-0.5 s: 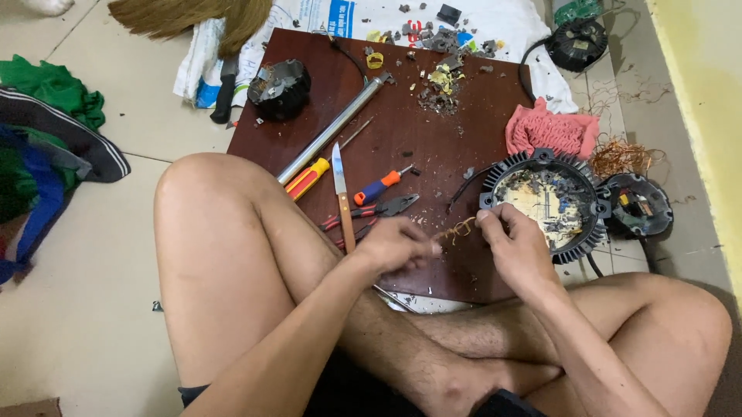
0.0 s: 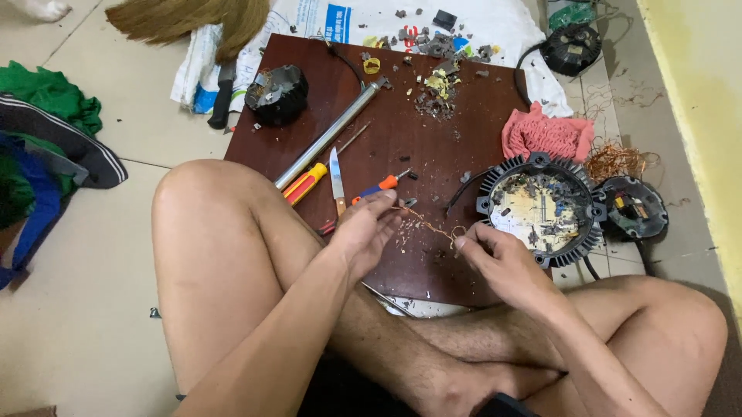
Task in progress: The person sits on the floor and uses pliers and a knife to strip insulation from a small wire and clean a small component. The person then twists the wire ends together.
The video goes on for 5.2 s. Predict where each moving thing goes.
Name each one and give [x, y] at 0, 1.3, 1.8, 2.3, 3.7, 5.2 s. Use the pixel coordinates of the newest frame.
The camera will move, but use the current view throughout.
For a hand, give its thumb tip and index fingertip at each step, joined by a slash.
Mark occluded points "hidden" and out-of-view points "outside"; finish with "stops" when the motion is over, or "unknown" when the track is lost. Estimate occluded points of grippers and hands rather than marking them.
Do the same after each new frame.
thin twisted copper wire: [429, 225] [436, 234] [458, 226] [468, 223] [448, 245] [462, 225]
left hand: [392, 195]/[388, 195] [425, 231]/[412, 225] [423, 252]/[422, 245] [437, 248]/[433, 235] [444, 256]/[437, 248] [430, 233]/[431, 223]
right hand: [466, 241]/[464, 263] [455, 238]/[444, 228] [489, 207]/[477, 195] [534, 183]/[527, 170] [454, 248]/[451, 256] [494, 221]/[487, 230]

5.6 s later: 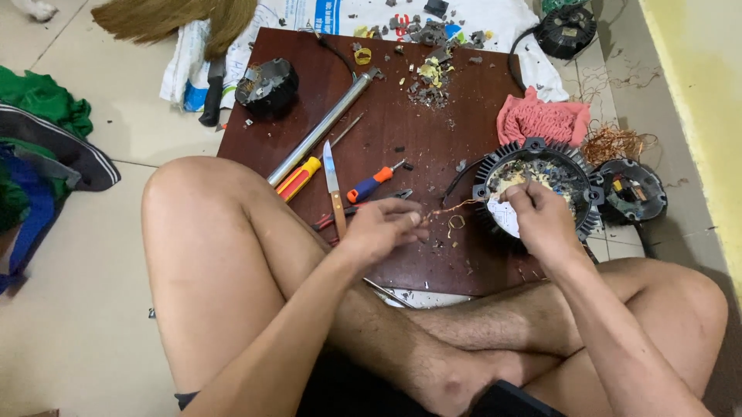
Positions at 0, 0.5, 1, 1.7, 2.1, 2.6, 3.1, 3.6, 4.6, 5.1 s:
thin twisted copper wire: [457, 206] [425, 218] [435, 213] [447, 194] [485, 203] [535, 216] [590, 229] hidden hidden hidden
left hand: [416, 217]/[417, 207] [420, 213]/[410, 207] [415, 204]/[407, 194] [415, 218]/[409, 203] [391, 222]/[391, 207] [391, 247]/[389, 237] [452, 217]/[446, 226] [408, 188]/[432, 207] [395, 222]/[387, 228] [377, 243]/[380, 233]
right hand: [511, 191]/[503, 198] [435, 218]/[432, 220] [462, 216]/[456, 226] [503, 176]/[491, 184] [568, 174]/[557, 179] [523, 273]/[528, 225] [600, 179]/[590, 165] [441, 229]/[422, 235] [657, 140]/[692, 135] [564, 211]/[588, 201]

